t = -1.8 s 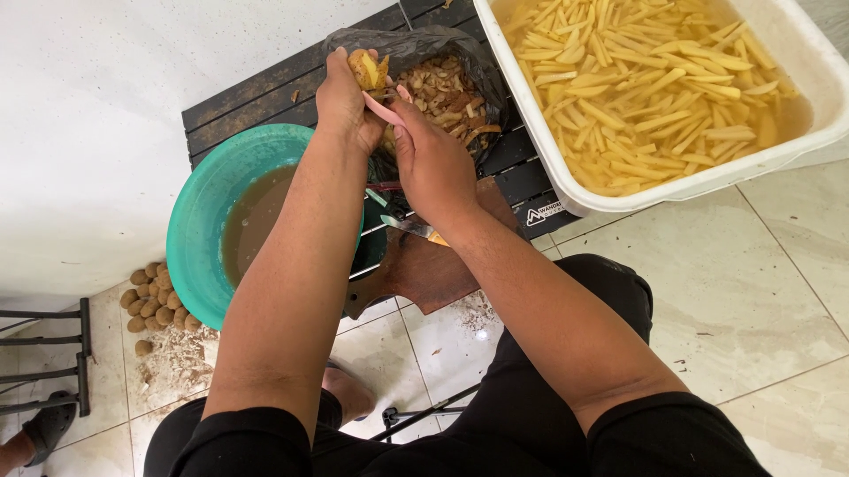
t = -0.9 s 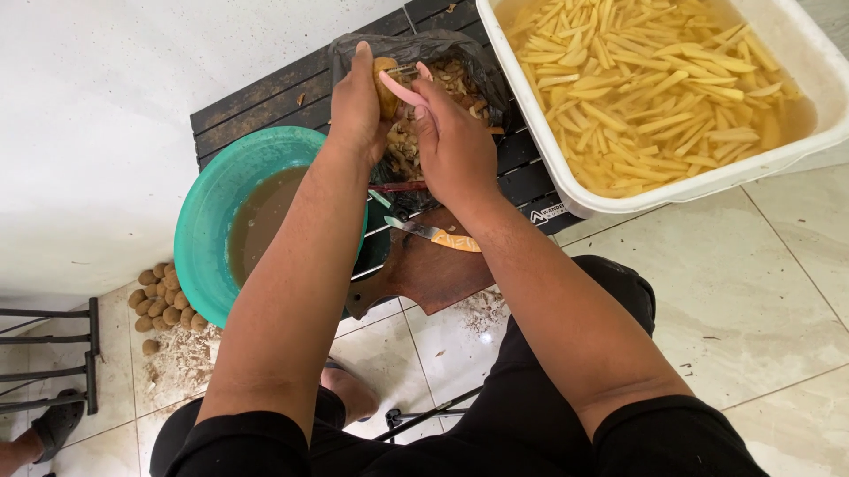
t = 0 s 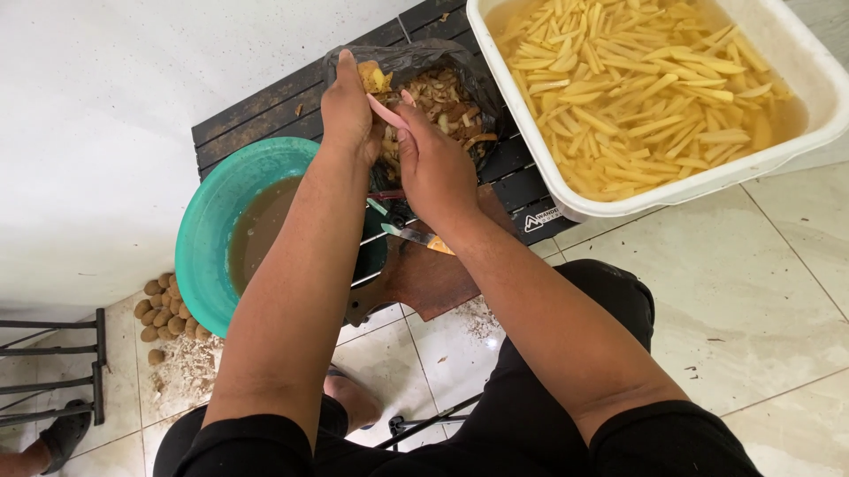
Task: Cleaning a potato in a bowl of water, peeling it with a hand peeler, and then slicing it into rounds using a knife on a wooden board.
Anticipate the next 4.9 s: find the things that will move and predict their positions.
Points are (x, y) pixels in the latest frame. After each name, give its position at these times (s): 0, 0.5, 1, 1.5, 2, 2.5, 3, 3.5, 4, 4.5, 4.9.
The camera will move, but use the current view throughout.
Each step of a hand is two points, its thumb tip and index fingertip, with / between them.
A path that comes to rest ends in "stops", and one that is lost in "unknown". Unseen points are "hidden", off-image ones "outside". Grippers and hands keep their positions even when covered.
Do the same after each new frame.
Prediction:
partly peeled potato: (373, 80) (369, 85) (368, 89) (378, 93) (371, 102) (374, 99) (374, 102) (388, 106) (387, 102) (387, 82) (379, 79)
pink hand peeler: (394, 117) (394, 126) (417, 109) (415, 108) (417, 125) (416, 134) (427, 104) (412, 108) (409, 108) (409, 113) (402, 123)
left hand: (342, 54)/(377, 70) (331, 66)/(364, 80) (327, 61)/(362, 76) (350, 53)/(376, 81) (372, 62)/(382, 89) (400, 95)/(397, 109) (359, 45)/(384, 90) (376, 52)/(403, 85) (369, 50)/(396, 79) (360, 50)/(380, 82) (344, 42)/(382, 61)
right hand: (403, 132)/(397, 107) (403, 141)/(396, 118) (430, 124)/(411, 124) (419, 119)/(409, 97) (420, 138)/(413, 112) (423, 145)/(409, 117) (438, 118)/(432, 92) (423, 120)/(414, 95) (418, 122)/(411, 97) (416, 128)/(411, 101) (411, 138)/(404, 115)

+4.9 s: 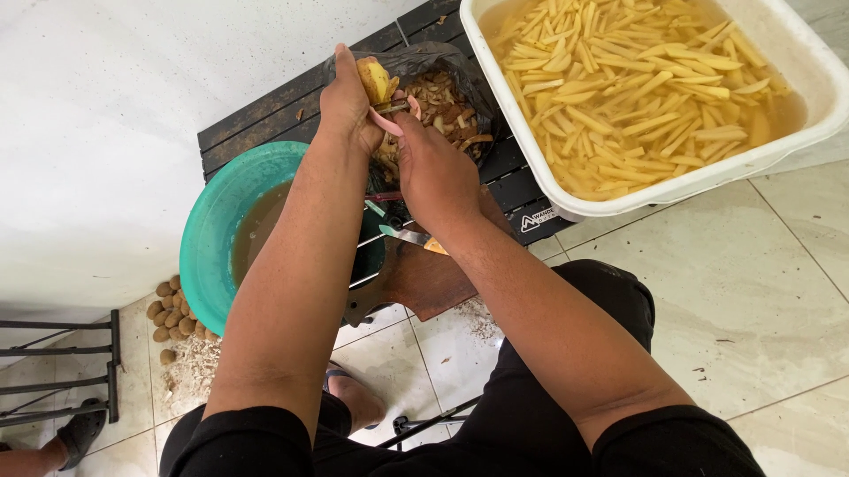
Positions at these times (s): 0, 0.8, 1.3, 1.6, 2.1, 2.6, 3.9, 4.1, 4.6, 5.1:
partly peeled potato: (374, 81) (370, 100) (378, 108) (382, 109) (376, 104) (376, 104) (367, 88) (363, 88) (365, 93) (347, 94)
pink hand peeler: (395, 125) (441, 81) (410, 109) (402, 112) (394, 114) (395, 116) (390, 123) (386, 130) (387, 136) (412, 131)
left hand: (338, 46)/(376, 64) (334, 60)/(382, 87) (353, 61)/(373, 102) (364, 70)/(391, 90) (352, 68)/(354, 111) (353, 72)/(357, 113) (333, 67)/(373, 78) (326, 64)/(362, 85) (324, 67)/(361, 90) (306, 64)/(342, 74)
right hand: (404, 140)/(398, 116) (449, 99)/(439, 83) (417, 122)/(408, 101) (411, 124)/(401, 104) (402, 128)/(395, 107) (402, 129)/(395, 109) (398, 138)/(394, 116) (396, 143)/(392, 119) (395, 148)/(389, 131) (423, 129)/(406, 135)

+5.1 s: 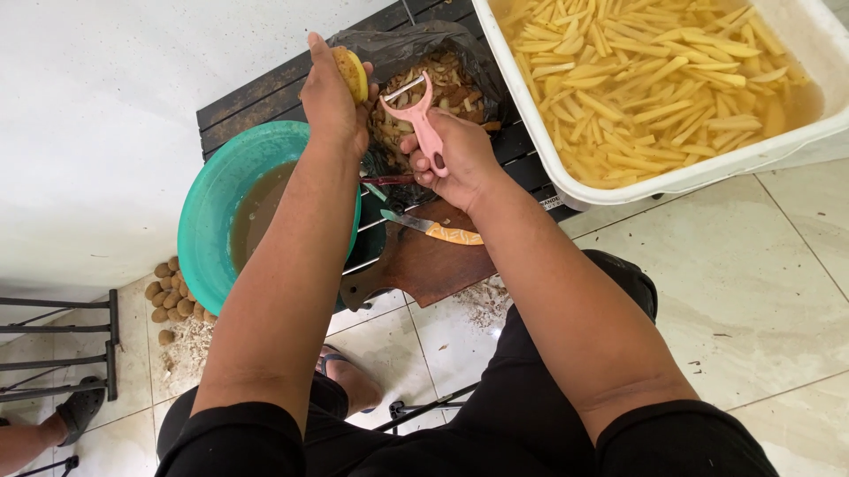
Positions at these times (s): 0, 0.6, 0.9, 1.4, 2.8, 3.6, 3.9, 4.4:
partly peeled potato: (350, 74) (359, 93) (373, 97) (372, 100) (377, 87) (369, 85) (367, 82) (362, 82)
pink hand peeler: (417, 115) (407, 107) (413, 102) (408, 102) (400, 95) (388, 115) stops
left hand: (309, 41)/(346, 53) (339, 39)/(376, 58) (361, 40)/(387, 68) (348, 41)/(388, 71) (355, 47)/(385, 65) (333, 64)/(369, 68) (329, 69)/(363, 67) (322, 74)/(358, 64)
right hand: (428, 113)/(411, 119) (421, 108)/(404, 116) (426, 101)/(415, 114) (422, 103)/(405, 113) (410, 102)/(401, 89) (395, 123)/(391, 109) (395, 125)/(392, 111) (396, 131)/(390, 114)

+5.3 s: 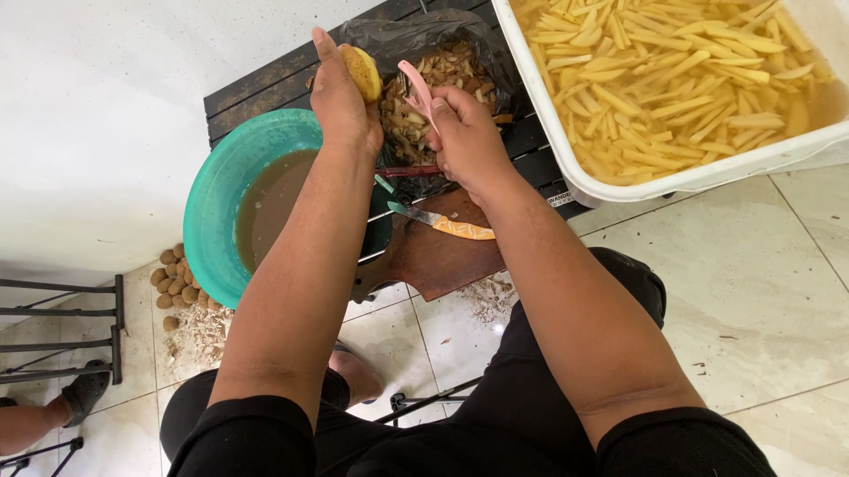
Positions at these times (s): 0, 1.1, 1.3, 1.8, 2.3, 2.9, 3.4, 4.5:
partly peeled potato: (359, 73) (381, 90) (381, 84) (372, 85) (368, 76) (372, 75) (366, 77) (379, 84)
pink hand peeler: (421, 95) (412, 92) (411, 91) (395, 99) (390, 105) (394, 114) (390, 126) (402, 96)
left hand: (316, 38)/(351, 57) (358, 43)/(397, 57) (354, 41)/(398, 53) (341, 45)/(384, 62) (329, 46)/(375, 64) (331, 43)/(375, 58) (322, 41)/(360, 56) (355, 38)/(389, 63)
right hand: (435, 100)/(413, 103) (416, 106)/(412, 79) (416, 105)/(411, 78) (402, 114)/(399, 87) (398, 123)/(395, 96) (401, 130)/(398, 109) (397, 140)/(392, 144) (412, 111)/(406, 83)

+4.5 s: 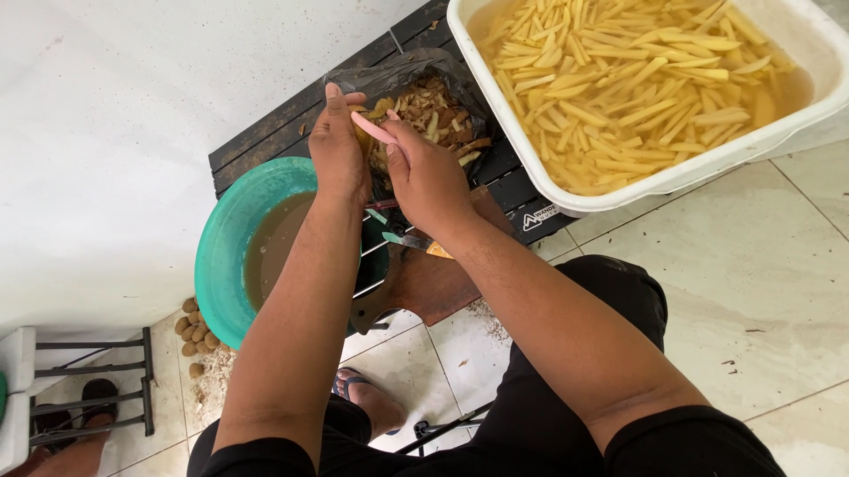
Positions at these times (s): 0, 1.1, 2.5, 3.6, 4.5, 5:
partly peeled potato: (359, 126) (343, 122) (337, 125) (345, 125) (354, 123) (344, 115)
pink hand peeler: (381, 134) (382, 147) (401, 147) (379, 130) (379, 130) (369, 145)
left hand: (331, 88)/(367, 105) (297, 93)/(332, 97) (308, 108)/(330, 100) (322, 94)/(356, 102) (334, 100)/(359, 106) (320, 105)/(343, 100)
right hand: (391, 147)/(383, 121) (395, 162)/(387, 141) (414, 144)/(400, 150) (390, 139)/(382, 118) (388, 141)/(382, 119) (382, 152)/(372, 138)

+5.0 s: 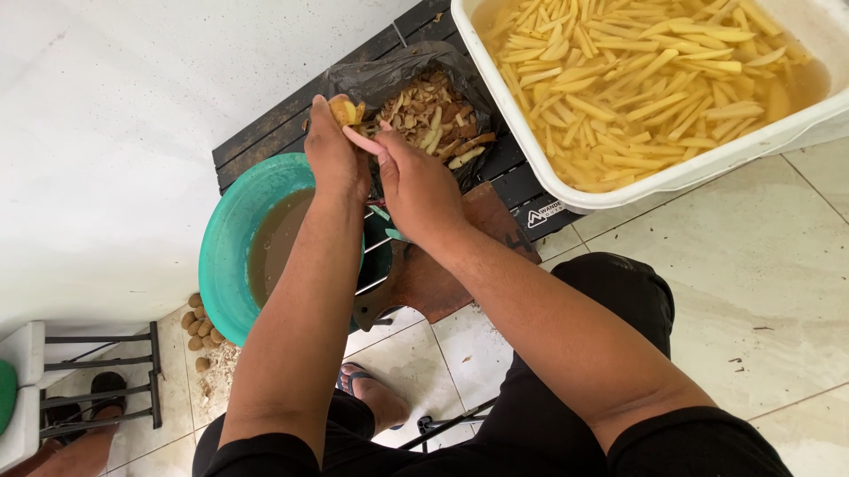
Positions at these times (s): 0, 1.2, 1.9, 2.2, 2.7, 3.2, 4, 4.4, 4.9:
partly peeled potato: (345, 114) (349, 118) (349, 120) (343, 113) (342, 119) (342, 124) (367, 129) (370, 128) (354, 121)
pink hand peeler: (370, 144) (380, 127) (374, 137) (369, 145) (369, 154) (369, 162) (390, 128) (384, 131) (374, 146)
left hand: (321, 103)/(345, 98) (321, 94)/(352, 95) (325, 94)/(356, 101) (310, 100)/(345, 98) (308, 110)/(350, 114) (305, 112)/(341, 118) (331, 95)/(365, 97) (330, 98)/(359, 101) (324, 105)/(351, 103)
right hand: (384, 152)/(374, 137) (392, 139)/(386, 116) (386, 148)/(379, 125) (383, 157)/(376, 133) (385, 161)/(373, 148) (379, 170)/(369, 166) (402, 132)/(392, 108) (396, 138)/(386, 117) (391, 153)/(380, 134)

